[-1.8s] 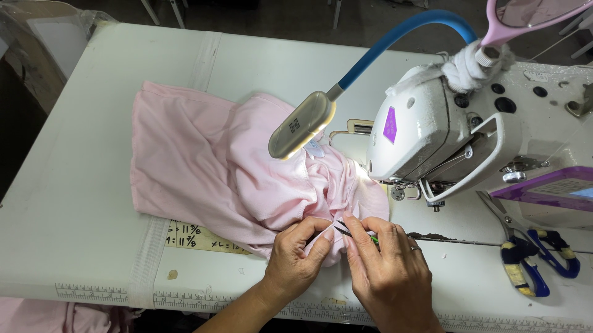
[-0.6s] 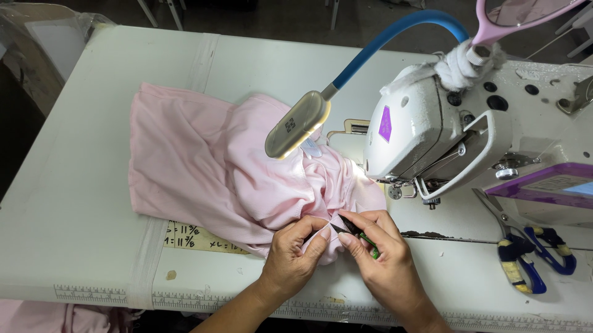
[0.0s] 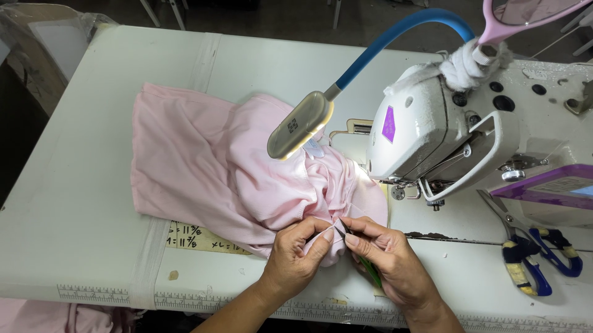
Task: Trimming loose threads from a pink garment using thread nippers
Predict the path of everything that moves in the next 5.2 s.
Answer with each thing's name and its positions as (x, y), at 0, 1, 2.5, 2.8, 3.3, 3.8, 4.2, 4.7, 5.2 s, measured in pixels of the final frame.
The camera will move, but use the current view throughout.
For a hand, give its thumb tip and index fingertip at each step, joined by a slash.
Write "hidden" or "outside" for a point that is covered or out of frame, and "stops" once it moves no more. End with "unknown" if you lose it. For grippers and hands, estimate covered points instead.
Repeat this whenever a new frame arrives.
green-handled thread nippers: (359, 253) (359, 250) (358, 240) (360, 239) (365, 240) (363, 234) stops
right hand: (348, 242)/(337, 218) (348, 243)/(340, 220) (350, 236)/(350, 215) (353, 233)/(353, 214) (358, 232)/(359, 214) stops

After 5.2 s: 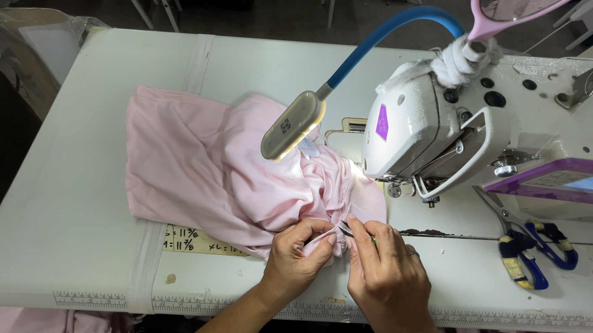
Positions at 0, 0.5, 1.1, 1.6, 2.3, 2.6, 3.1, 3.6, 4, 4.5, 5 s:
pink garment: (248, 172) (248, 174) (233, 192) (236, 191) (237, 183) (238, 183) (235, 179) (236, 177) (238, 172) stops
green-handled thread nippers: (356, 235) (379, 244) (363, 267) (356, 256) (361, 252) (363, 252) (361, 243) (360, 225) (367, 229) (368, 231) (360, 237)
left hand: (332, 238)/(332, 232) (334, 240)/(334, 236) (319, 257)/(321, 253) (323, 259)/(317, 264) (322, 250)/(321, 256) (322, 251)/(321, 257) (316, 242)/(318, 248) (321, 232)/(326, 234) (323, 231)/(331, 230) (333, 230)/(334, 229) (333, 232)/(335, 230)
right hand: (353, 235)/(352, 216) (351, 242)/(354, 217) (337, 258)/(331, 246) (336, 248)/(335, 255) (333, 251)/(327, 249) (336, 252)/(328, 249) (331, 241)/(325, 236) (337, 224)/(335, 229) (345, 221)/(341, 229) (345, 226)/(351, 209) (354, 238)/(354, 215)

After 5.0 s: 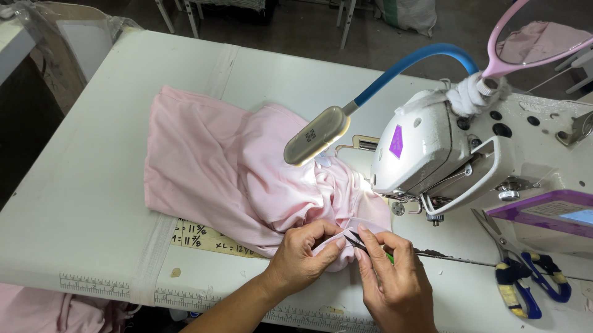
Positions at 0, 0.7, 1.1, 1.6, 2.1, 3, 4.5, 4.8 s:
green-handled thread nippers: (368, 249) (367, 246) (373, 251) (369, 259) (370, 257) (354, 257) (374, 285) (363, 286)
left hand: (341, 241)/(343, 240) (342, 241)/(344, 240) (342, 241)/(345, 238) (325, 241)/(330, 235) (330, 252)/(333, 247) (330, 249)/(332, 245) (340, 272)/(340, 274) (338, 275)/(334, 278)
right hand: (362, 249)/(364, 227) (361, 246)/(365, 226) (364, 251)/(370, 226) (344, 252)/(345, 248) (349, 259)/(360, 230) (347, 254)/(351, 234) (359, 274)/(357, 289) (354, 283)/(346, 288)

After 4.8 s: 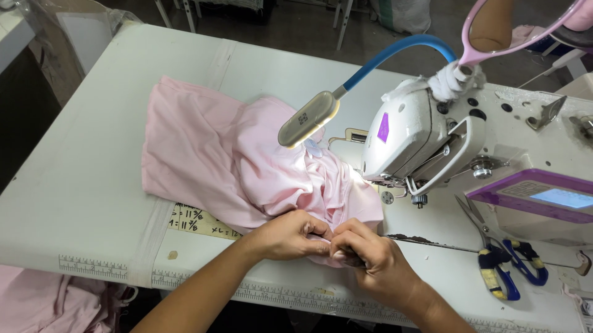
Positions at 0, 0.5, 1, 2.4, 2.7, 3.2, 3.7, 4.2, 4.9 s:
pink garment: (253, 167) (252, 174) (256, 168) (253, 158) (255, 162) (251, 171) (251, 163) (247, 163) (251, 156)
green-handled thread nippers: (352, 257) (363, 260) (372, 257) (393, 245) (363, 247) (371, 257) (344, 279) (369, 267) (360, 220)
left hand: (331, 251)/(326, 254) (325, 245)/(329, 248) (339, 255)/(333, 251) (322, 228)/(326, 229) (334, 240)/(327, 240) (311, 233)/(313, 236) (314, 258)/(317, 241) (325, 234)/(332, 224) (328, 227)/(331, 231)
right hand: (345, 255)/(337, 258) (374, 255)/(350, 247) (373, 254)/(354, 250) (368, 237)/(355, 230) (341, 238)/(338, 240) (343, 252)/(339, 223) (338, 275)/(330, 250) (345, 251)/(338, 233) (340, 215)/(334, 216)

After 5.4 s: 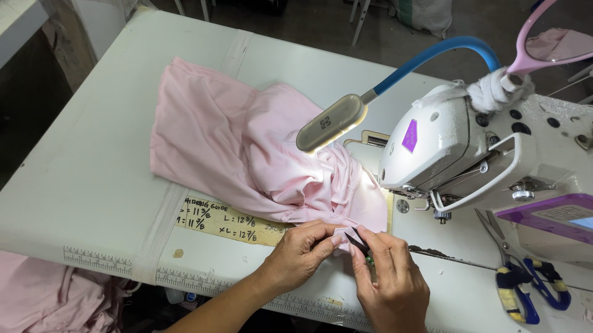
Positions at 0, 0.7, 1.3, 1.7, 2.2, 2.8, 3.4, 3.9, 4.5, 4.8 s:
green-handled thread nippers: (364, 251) (364, 248) (362, 248) (364, 248) (369, 254) (355, 267) (373, 256) (370, 257) (379, 272) (387, 280)
left hand: (340, 238)/(348, 241) (340, 239)/(345, 244) (340, 239)/(345, 244) (340, 239)/(346, 242) (341, 239)/(347, 241) (341, 244)/(347, 234) (343, 244)/(332, 239) (339, 243)/(339, 238) (337, 247)/(345, 241) (339, 246)/(349, 240)
right hand: (358, 244)/(364, 227) (355, 242)/(364, 225) (355, 241)/(361, 226) (353, 243)/(361, 225) (358, 244)/(367, 226) (347, 248)/(345, 244) (353, 250)/(349, 246) (358, 255)/(349, 245) (382, 271)/(366, 259) (357, 272)/(359, 245)

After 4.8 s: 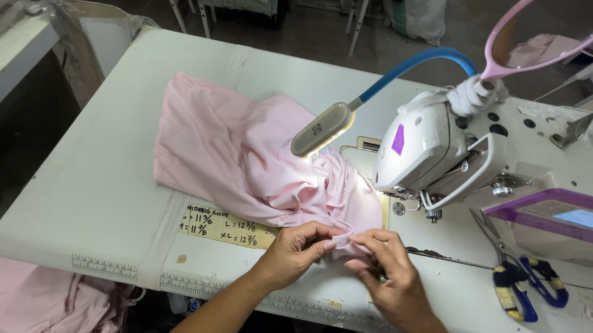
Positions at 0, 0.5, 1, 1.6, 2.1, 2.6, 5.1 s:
pink garment: (262, 163) (270, 181) (267, 176) (255, 185) (261, 178) (261, 175) (266, 173)
green-handled thread nippers: (380, 272) (374, 312) (373, 320) (370, 304) (349, 283) (374, 282) (360, 289)
left hand: (334, 242)/(343, 236) (330, 272)/(354, 268) (328, 327)/(313, 320) (320, 276)/(323, 262) (318, 277)/(315, 271) (319, 275)/(315, 269) (319, 276)/(315, 248)
right hand: (351, 266)/(352, 241) (384, 316)/(351, 292) (379, 314)/(354, 292) (340, 288)/(336, 276) (322, 273)/(324, 268) (355, 268)/(352, 273) (343, 272)/(341, 279)

